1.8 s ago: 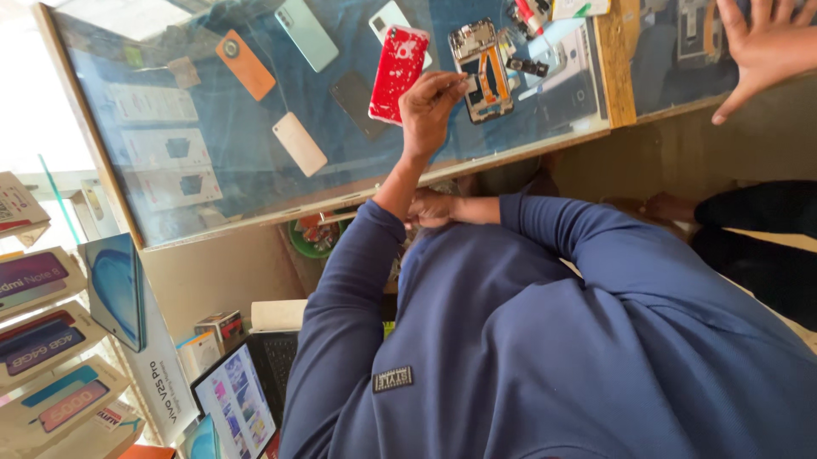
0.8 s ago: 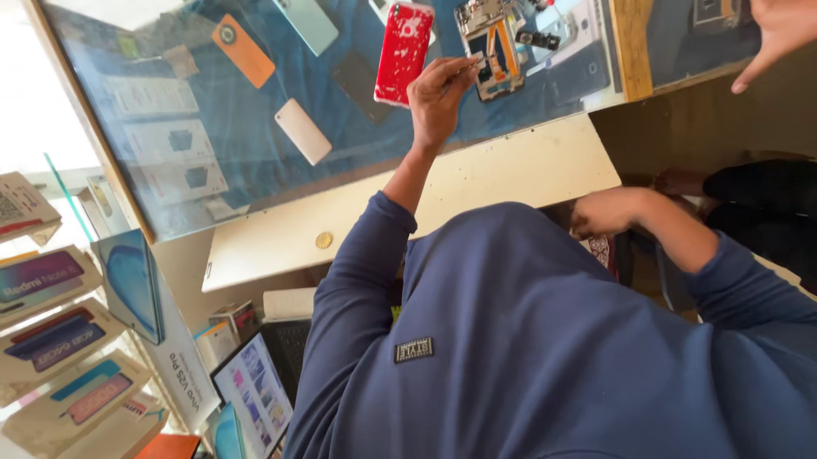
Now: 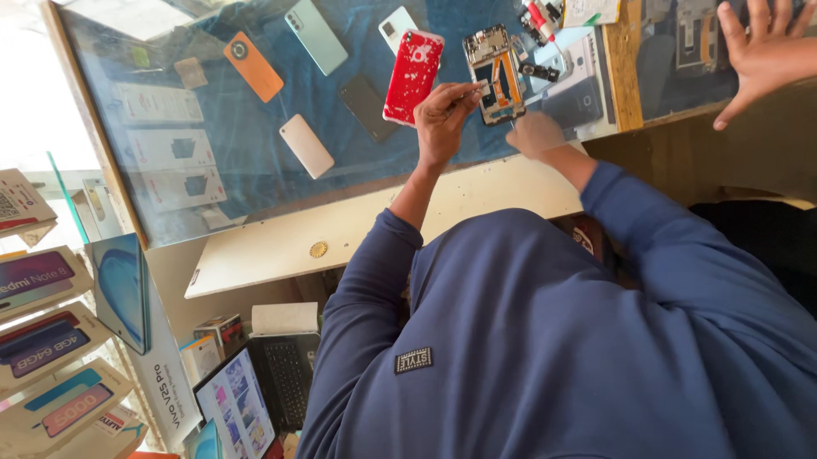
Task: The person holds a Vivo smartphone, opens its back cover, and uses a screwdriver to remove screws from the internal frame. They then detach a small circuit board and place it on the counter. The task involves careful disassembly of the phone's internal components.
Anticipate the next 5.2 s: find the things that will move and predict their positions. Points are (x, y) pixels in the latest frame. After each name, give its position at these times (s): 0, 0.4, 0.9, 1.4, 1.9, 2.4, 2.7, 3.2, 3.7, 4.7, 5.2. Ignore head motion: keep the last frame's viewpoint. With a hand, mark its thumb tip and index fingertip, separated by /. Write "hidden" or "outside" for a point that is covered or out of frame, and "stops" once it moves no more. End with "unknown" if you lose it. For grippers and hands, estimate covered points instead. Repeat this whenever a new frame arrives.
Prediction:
small circuit board: (470, 91) (468, 88) (478, 59) (486, 45) (493, 34) (519, 52) (532, 64) (534, 61) (530, 63) (535, 78) (539, 78)
cream wooden cabinet door: (396, 224) (384, 206) (375, 192) stops
left hand: (481, 88)/(483, 75) (479, 80)/(480, 65) (488, 61)/(488, 45) (494, 52)/(489, 37) (498, 42)/(493, 22) (522, 55)/(523, 35) (528, 67)/(524, 48) (534, 70)/(533, 43) (530, 70)/(531, 46) (542, 80)/(540, 57) (541, 84)/(542, 62)
right hand: (501, 129)/(517, 128) (598, 178)/(606, 178) (621, 93)/(622, 101) (595, 107)/(582, 117) (567, 157)/(561, 133) (563, 128)/(559, 92) (601, 38)/(599, 49) (565, 46)/(571, 43) (554, 51)/(559, 45) (563, 58)/(568, 55) (573, 59)/(578, 54)

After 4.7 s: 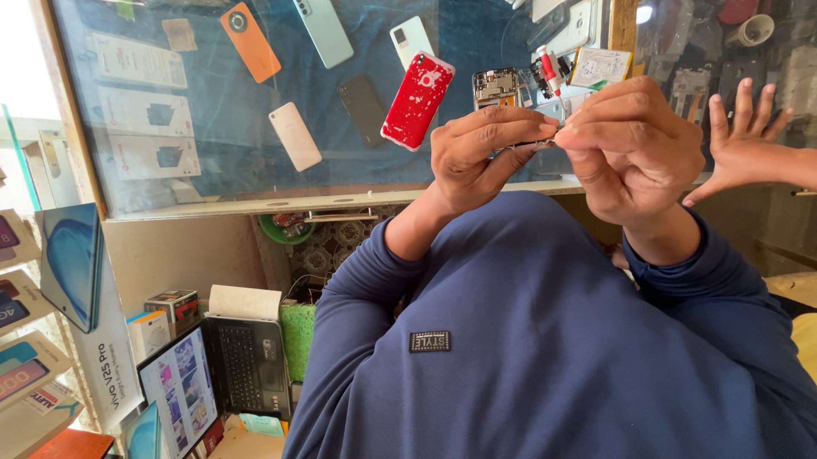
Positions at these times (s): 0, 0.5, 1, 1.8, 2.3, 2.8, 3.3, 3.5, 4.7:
small circuit board: (534, 143) (538, 144) (537, 139) (537, 140) (545, 145) (544, 151) (545, 156) (544, 156) (544, 163)
left hand: (539, 143)/(543, 124) (538, 146)/(543, 130) (541, 139)/(545, 120) (542, 143)/(545, 125) (548, 150)/(552, 133) (547, 155)/(551, 137) (547, 159)/(552, 141) stops
right hand: (563, 132)/(569, 131) (572, 137)/(578, 134) (567, 132)/(573, 129) (568, 131)/(569, 134) (576, 138)/(579, 136) (580, 146)/(582, 147) (574, 156)/(580, 152) stops

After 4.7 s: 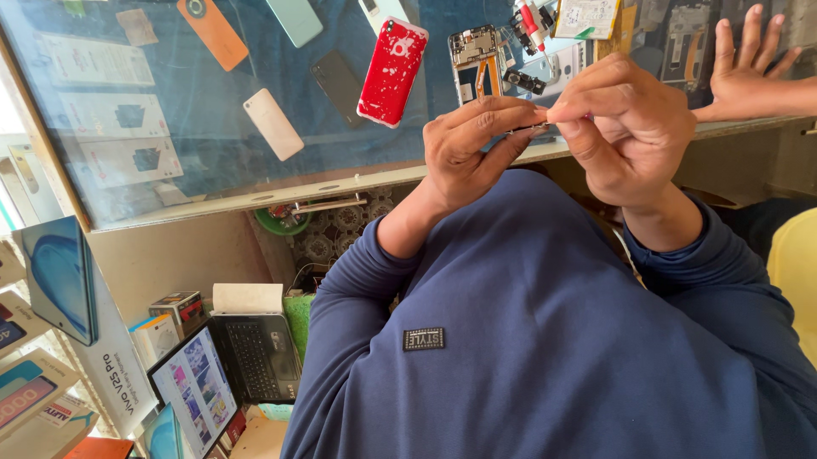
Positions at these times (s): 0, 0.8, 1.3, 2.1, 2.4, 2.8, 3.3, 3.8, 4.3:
small circuit board: (530, 128) (532, 137) (529, 132) (529, 131) (519, 111) (468, 94) (474, 82) (475, 91) (473, 90)
left hand: (534, 128)/(538, 108) (530, 135)/(537, 118) (525, 130)/(534, 114) (528, 132)/(532, 113) (513, 118)/(512, 101) (475, 96)/(471, 83) (466, 100)/(472, 78) (479, 109)/(471, 81) (475, 114)/(465, 86)
right hand: (560, 110)/(562, 108) (568, 124)/(571, 123) (567, 113)/(564, 111) (564, 122)/(564, 118) (580, 102)/(582, 94) (536, 76)/(539, 77) (514, 101)/(526, 94) (509, 107)/(523, 97) (507, 112)/(527, 94)

